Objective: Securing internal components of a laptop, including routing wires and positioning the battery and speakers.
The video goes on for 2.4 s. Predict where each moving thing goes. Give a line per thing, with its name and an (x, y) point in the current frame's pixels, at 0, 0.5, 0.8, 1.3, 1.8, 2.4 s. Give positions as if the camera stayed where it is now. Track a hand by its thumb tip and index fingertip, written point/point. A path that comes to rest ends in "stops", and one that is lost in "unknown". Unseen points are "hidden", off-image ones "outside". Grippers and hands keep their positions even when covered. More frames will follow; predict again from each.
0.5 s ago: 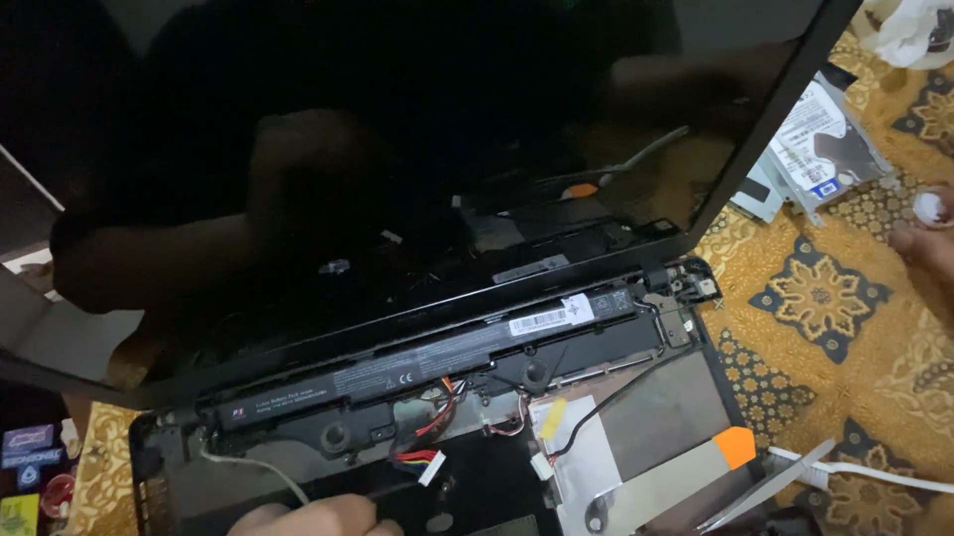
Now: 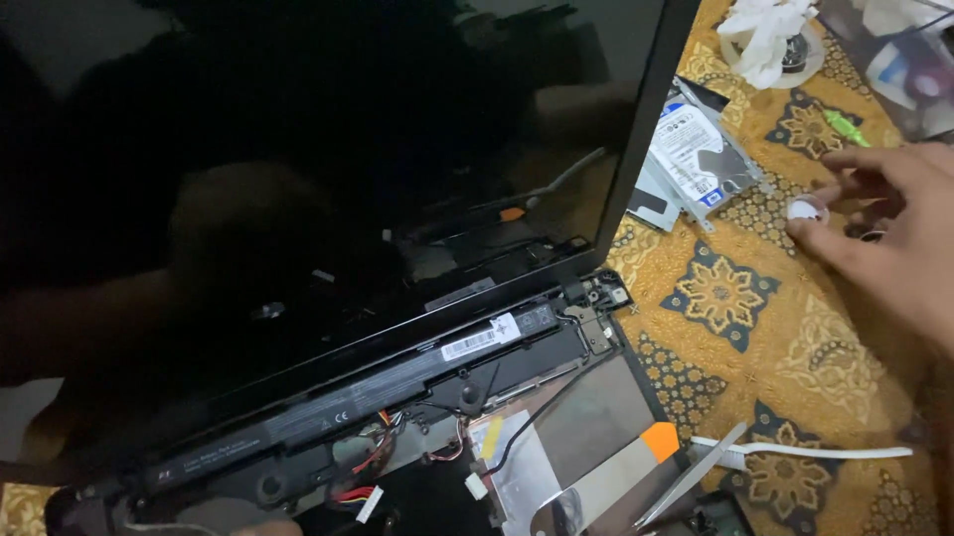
green precision screwdriver: (853, 132) (675, 325) (611, 368) (759, 349) (716, 377) (709, 374)
small white cap holding screws: (805, 213) (678, 411) (618, 429) stops
right hand: (787, 221)/(823, 157) (692, 452)/(659, 354) (639, 466)/(602, 401) (755, 406)/(720, 392) (743, 362)/(696, 367) (712, 371)/(680, 368)

